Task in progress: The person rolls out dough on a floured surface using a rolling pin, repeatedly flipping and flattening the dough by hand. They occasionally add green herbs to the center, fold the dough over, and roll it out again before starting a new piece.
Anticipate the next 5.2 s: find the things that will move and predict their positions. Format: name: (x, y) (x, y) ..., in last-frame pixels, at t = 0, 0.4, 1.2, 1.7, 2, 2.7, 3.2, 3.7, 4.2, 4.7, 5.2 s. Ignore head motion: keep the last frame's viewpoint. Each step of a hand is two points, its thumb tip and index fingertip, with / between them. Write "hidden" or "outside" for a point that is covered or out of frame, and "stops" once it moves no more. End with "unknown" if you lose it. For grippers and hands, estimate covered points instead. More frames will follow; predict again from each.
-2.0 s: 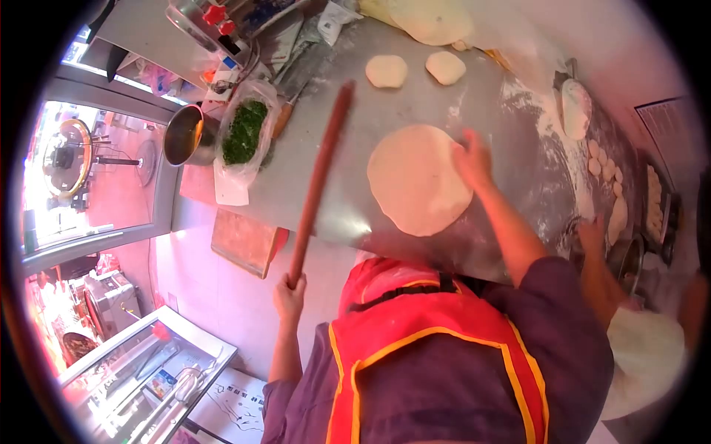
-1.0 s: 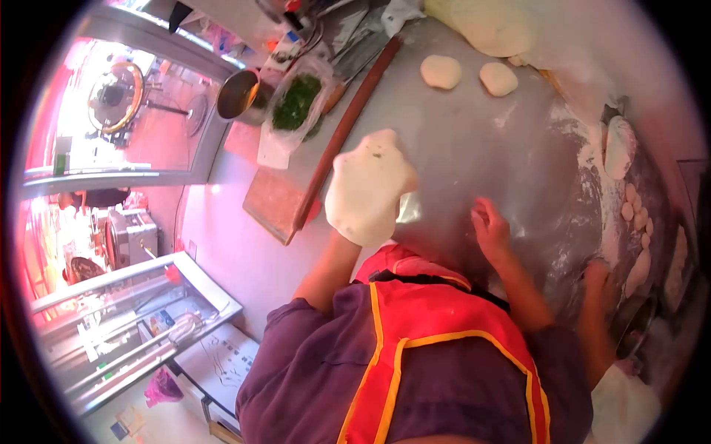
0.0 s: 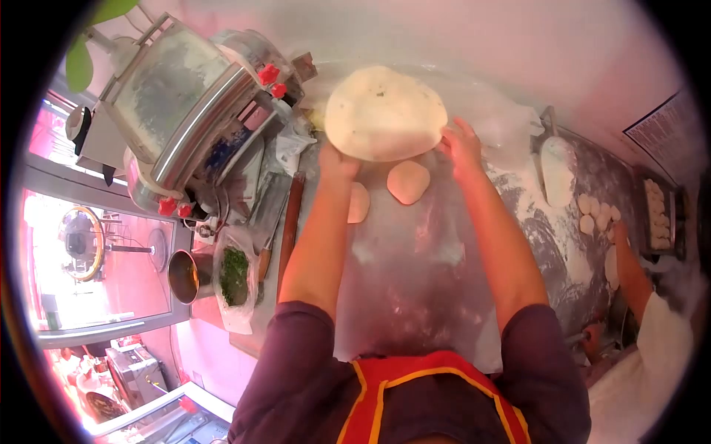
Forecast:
long wooden rolling pin: (289, 239) (289, 239) (289, 239) (289, 239) (289, 239) (289, 239) (289, 239) (289, 239) (291, 258) (414, 289) (418, 256)
piece of dough: (408, 182) (408, 182) (420, 181) (431, 214) (410, 283) (416, 294) (428, 315) (397, 301) (419, 312) (423, 313) (424, 288)
left hand: (358, 137)/(351, 128) (376, 117)/(353, 100) (421, 189)/(411, 174) (431, 220)/(428, 201) (416, 288)/(411, 264) (408, 298)/(398, 290) (417, 318)/(408, 304) (393, 315)/(385, 293) (293, 344)/(283, 341) (365, 329)/(359, 313) (376, 242)/(360, 216)
right hand: (441, 130)/(448, 116) (486, 212)/(494, 197) (472, 248)/(481, 228) (431, 222)/(437, 203) (410, 288)/(416, 265) (422, 294)/(432, 282) (443, 316)/(452, 299) (398, 309)/(406, 286) (415, 322)/(409, 303) (488, 324)/(498, 307) (489, 251)/(500, 230)

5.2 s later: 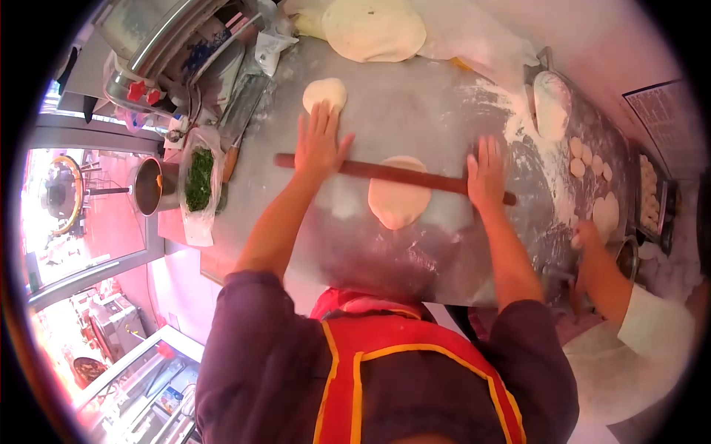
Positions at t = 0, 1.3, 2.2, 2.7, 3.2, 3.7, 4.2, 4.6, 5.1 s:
long wooden rolling pin: (397, 175) (389, 255) (398, 237) (388, 235) (310, 163) (309, 162) (321, 172) (353, 254) (328, 232)
piece of dough: (399, 192) (416, 241) (424, 226) (425, 223) (427, 227) (529, 175) (385, 219) (374, 213) (358, 201)
left hand: (350, 134)/(334, 105) (330, 263)/(333, 254) (355, 234)/(346, 201) (337, 251)/(330, 236) (289, 228)/(274, 225) (292, 225)/(276, 223) (291, 233)/(277, 230) (308, 306)/(297, 300) (283, 293)/(273, 293)
right hand: (473, 160)/(486, 140) (459, 269)/(470, 255) (460, 263)/(482, 243) (478, 250)/(501, 234) (448, 211)/(454, 201) (513, 164)/(533, 153) (377, 223)/(382, 193) (385, 213)/(380, 187) (337, 186)/(331, 162)

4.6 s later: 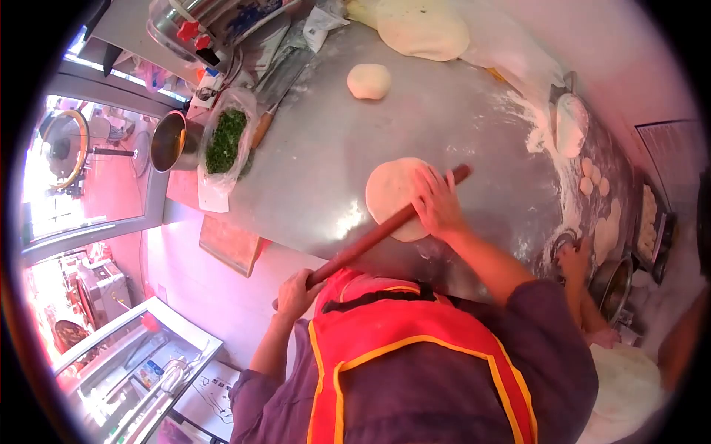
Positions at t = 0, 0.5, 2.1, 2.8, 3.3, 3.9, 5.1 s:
long wooden rolling pin: (372, 238) (349, 212) (289, 151) (289, 151) (289, 151) (289, 151) (406, 185)
piece of dough: (404, 198) (391, 183) (372, 188) (351, 199) (441, 132) (426, 179) (407, 190)
left hand: (323, 285)/(311, 278) (298, 269)/(287, 268) (326, 198)/(328, 190) (376, 199)/(381, 183) (463, 130)/(464, 115) (317, 185)/(299, 170) (357, 164)/(348, 136)
right hand: (416, 198)/(415, 173) (374, 166)/(372, 142) (355, 204)/(356, 190) (460, 147)/(468, 127) (448, 177)/(451, 157) (416, 173)/(433, 146) (477, 180)/(493, 161)

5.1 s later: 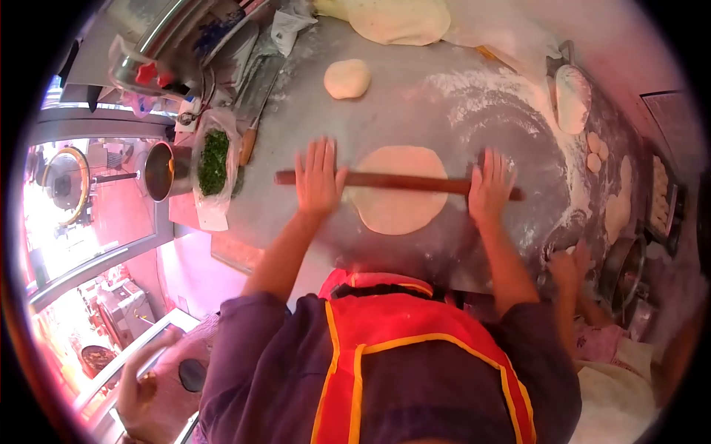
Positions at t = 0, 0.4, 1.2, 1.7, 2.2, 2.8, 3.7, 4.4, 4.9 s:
long wooden rolling pin: (400, 182) (399, 165) (372, 169) (333, 126) (333, 126) (331, 134) (370, 230) (343, 223) (313, 162)
piece of dough: (398, 191) (400, 174) (398, 186) (398, 203) (481, 159) (405, 198) (394, 186) (391, 190) (397, 182)
left hand: (344, 169)/(330, 142) (342, 153)/(329, 125) (301, 227)/(291, 219) (368, 185)/(364, 159) (455, 167)/(447, 162) (299, 193)/(287, 185) (305, 277)/(297, 268) (297, 286)/(288, 285) (269, 237)/(260, 232)
right hand: (473, 170)/(489, 149) (467, 157)/(479, 134) (451, 164)/(466, 142) (427, 193)/(430, 183) (475, 169)/(496, 146) (409, 213)/(422, 183) (408, 214)/(406, 186) (353, 182)/(345, 157) (425, 153)/(439, 140)

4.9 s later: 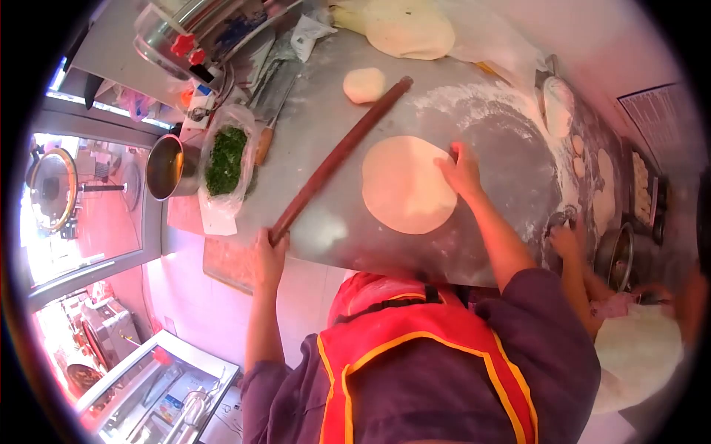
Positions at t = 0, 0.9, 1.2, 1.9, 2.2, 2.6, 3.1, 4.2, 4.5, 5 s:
long wooden rolling pin: (331, 163) (340, 148) (340, 148) (387, 222) (355, 170) (396, 223) (415, 228) (412, 220) (390, 221) (287, 176)
piece of dough: (410, 184) (437, 165) (425, 177) (430, 176) (423, 166) (426, 167) (433, 170) (433, 170) (433, 170) (426, 168)
left hand: (285, 239)/(275, 234) (409, 202)/(418, 195) (351, 203)/(344, 181) (346, 259)/(341, 242) (303, 237)/(296, 218) (340, 276)/(331, 260) (352, 219)/(355, 207) (398, 197)/(400, 172) (324, 234)/(320, 222) (303, 219)/(283, 208)
right hand: (437, 156)/(449, 144) (480, 203)/(475, 193) (437, 169)/(454, 147) (429, 195)/(433, 169) (354, 106)/(354, 81) (442, 202)/(439, 179) (487, 250)/(490, 234) (451, 288)/(458, 269) (466, 226)/(470, 206) (460, 162)/(468, 161)

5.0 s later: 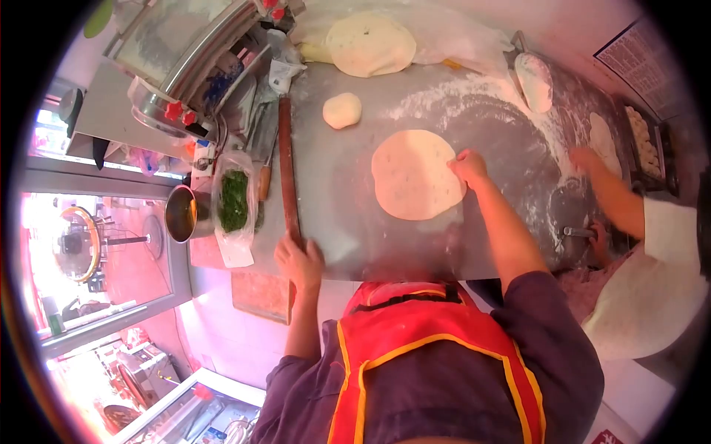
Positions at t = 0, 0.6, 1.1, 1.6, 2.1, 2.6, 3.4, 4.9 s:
long wooden rolling pin: (289, 205) (311, 178) (311, 178) (311, 178) (311, 178) (311, 178) (312, 176) (399, 185)
piece of dough: (418, 174) (326, 168) (360, 48) stops
piece of dough: (342, 110) (342, 110) (343, 111) (356, 117) (404, 134) (418, 186) (398, 154) (404, 179)
left hand: (307, 241)/(288, 234) (340, 139)/(331, 131) (336, 100)/(319, 96) (359, 107)/(351, 105) (409, 134)/(400, 115) (422, 181)/(415, 157) (319, 235)/(308, 230) (351, 194)/(346, 171)
right hand: (447, 162)/(456, 158) (426, 192)/(427, 174) (441, 99)/(451, 83) (406, 119)/(406, 99) (403, 127)/(404, 110) (417, 174)/(420, 151) (395, 162)/(389, 142) (449, 182)/(455, 157)

